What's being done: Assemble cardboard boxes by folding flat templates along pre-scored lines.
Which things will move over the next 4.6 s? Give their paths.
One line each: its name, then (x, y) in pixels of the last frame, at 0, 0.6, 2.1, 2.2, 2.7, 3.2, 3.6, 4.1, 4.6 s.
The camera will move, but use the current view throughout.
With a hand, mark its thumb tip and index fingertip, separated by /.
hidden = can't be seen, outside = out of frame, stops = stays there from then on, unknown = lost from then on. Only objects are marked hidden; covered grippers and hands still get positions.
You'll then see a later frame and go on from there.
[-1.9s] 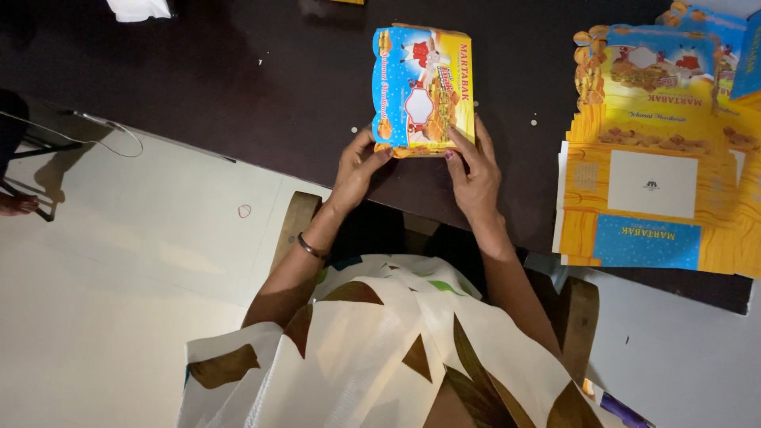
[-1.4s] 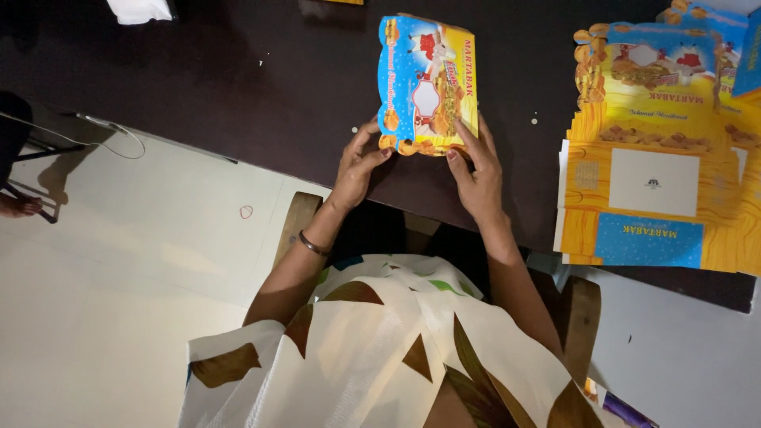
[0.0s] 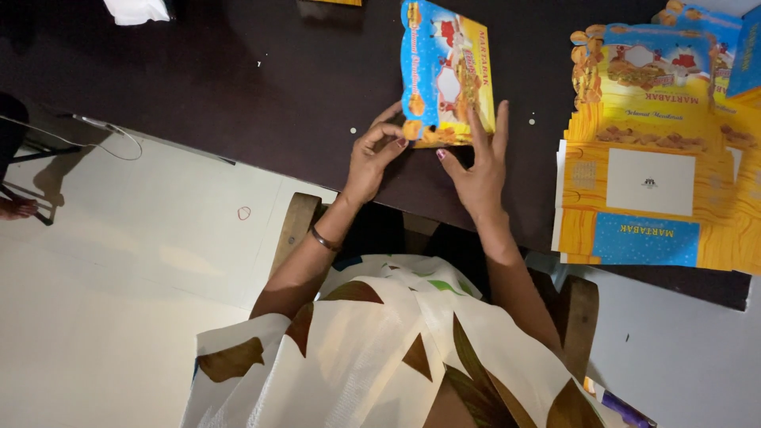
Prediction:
left hand: (406, 142)/(405, 138) (420, 140)/(421, 132) (442, 137)/(438, 135) (445, 137)/(440, 136) (438, 140)/(444, 138) (443, 143)/(450, 142) (451, 131)/(453, 131) (445, 128)/(447, 118) (456, 124)/(455, 126)
right hand: (442, 150)/(472, 107) (461, 142)/(453, 128) (450, 129)/(452, 128) (448, 128)/(450, 127) (450, 129)/(452, 130) (451, 130)/(457, 132) (467, 118)/(474, 119) (472, 117)/(472, 118) (477, 121)/(477, 120)

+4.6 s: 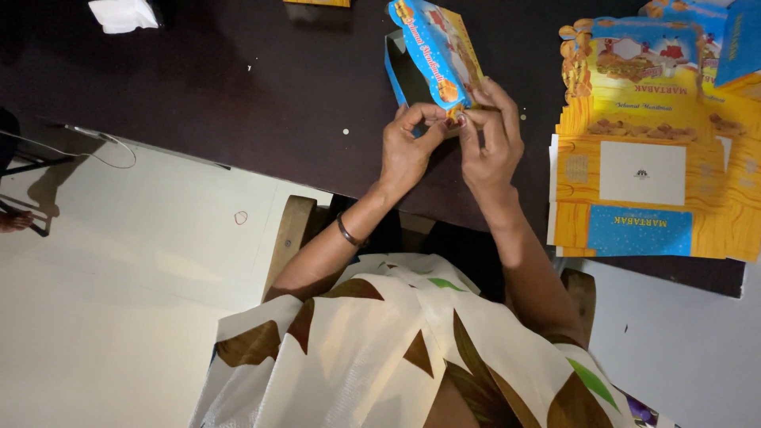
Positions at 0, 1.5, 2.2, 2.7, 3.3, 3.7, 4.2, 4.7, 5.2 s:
left hand: (447, 122)/(446, 124) (449, 133)/(445, 127) (439, 135)/(437, 128) (436, 136)/(437, 127) (438, 132)/(439, 127) (438, 135)/(440, 129) (441, 134)/(440, 129) (437, 137)/(431, 137) (435, 138)/(437, 132)
right hand: (467, 117)/(467, 117) (458, 126)/(457, 122) (450, 130)/(446, 124) (451, 129)/(448, 128) (450, 125)/(451, 124) (452, 132)/(447, 125) (448, 132)/(450, 127) stops

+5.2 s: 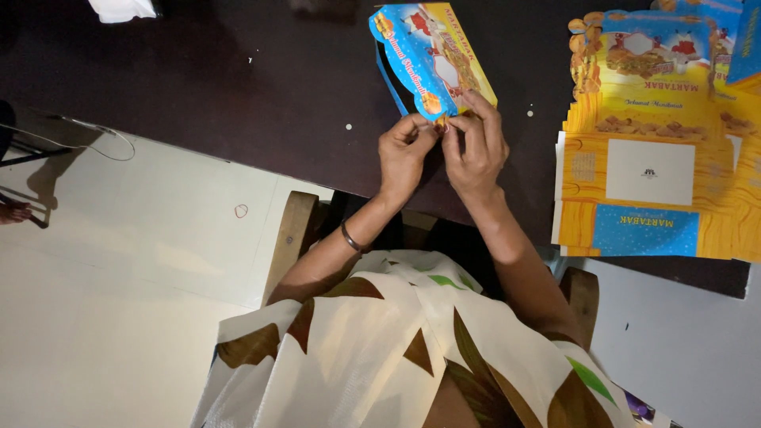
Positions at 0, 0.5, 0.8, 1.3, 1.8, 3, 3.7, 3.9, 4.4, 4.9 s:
left hand: (438, 130)/(440, 124) (437, 131)/(443, 125) (437, 132)/(437, 126) (441, 132)/(441, 128) (437, 129)/(439, 125) (445, 136)/(440, 131) (449, 134)/(446, 130) (450, 134)/(448, 132) stops
right hand: (451, 120)/(452, 120) (451, 127)/(449, 127) (452, 125)/(453, 125) (456, 120)/(459, 120) (454, 119)/(457, 119) (454, 122)/(455, 122) (456, 123)/(456, 123) (456, 124)/(458, 125) (454, 125)/(458, 124) (457, 134)/(455, 132)

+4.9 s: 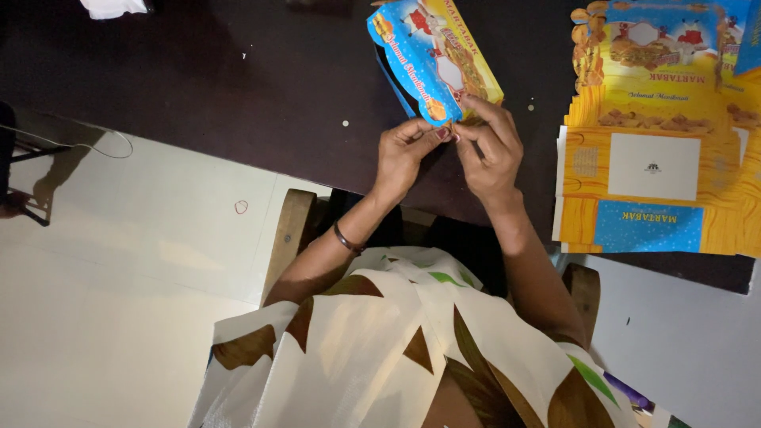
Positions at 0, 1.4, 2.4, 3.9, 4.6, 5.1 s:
yellow and blue martabak box: (435, 61) (426, 65) (426, 69) (421, 62) (421, 53) (426, 51)
left hand: (446, 130)/(448, 130) (432, 130)/(433, 127) (412, 129)/(413, 122) (428, 135)/(428, 131) (417, 139)/(419, 136) outside
right hand: (457, 127)/(455, 126) (445, 133)/(443, 128) (434, 146)/(441, 129) (449, 123)/(448, 121) (449, 126)/(456, 110) (455, 126)/(495, 90)

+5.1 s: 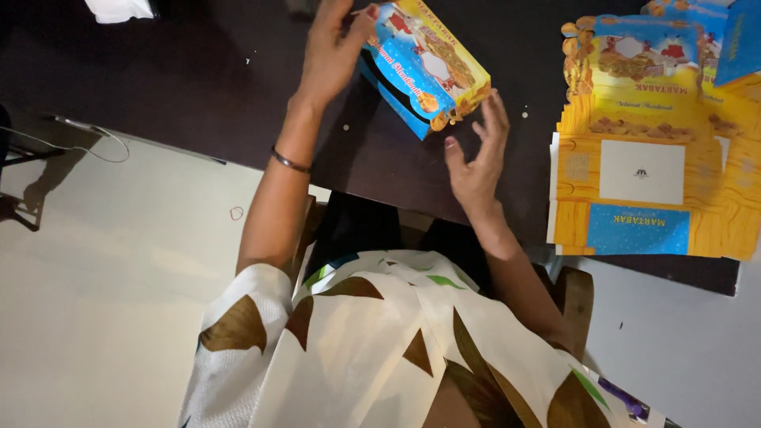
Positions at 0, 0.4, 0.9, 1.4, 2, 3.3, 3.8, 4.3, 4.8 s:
yellow and blue martabak box: (423, 65) (424, 69) (422, 73) (440, 88) (455, 71) stops
left hand: (371, 13)/outside (381, 57)/(385, 36) (372, 75)/(375, 50) (387, 135)/(389, 101) (429, 118)/(435, 113) (442, 120)/(452, 112) (440, 122)/(453, 111) (442, 121)/(443, 118) (445, 134)/(448, 125)
right hand: (451, 137)/(489, 102) (419, 135)/(431, 104) (429, 142)/(434, 110) (466, 134)/(475, 104) (515, 82)/(513, 56) (461, 136)/(466, 141) (455, 135)/(466, 135) stops

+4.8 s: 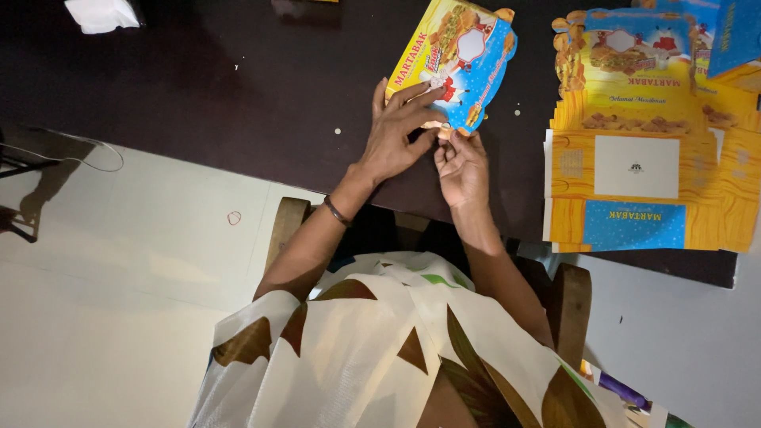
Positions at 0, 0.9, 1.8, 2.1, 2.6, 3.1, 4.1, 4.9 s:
left hand: (441, 132)/(443, 123) (427, 139)/(439, 120) (444, 128)/(442, 133) (442, 131)/(446, 133) (440, 132)/(448, 134) (443, 137)/(447, 136) (441, 130)/(434, 140) (437, 119)/(423, 132)
right hand: (452, 130)/(463, 134) (455, 139)/(465, 144) (453, 135)/(470, 128) (456, 135)/(481, 125) (458, 135)/(474, 122) (466, 131)/(495, 117) (465, 129)/(463, 130) (448, 134)/(451, 133)

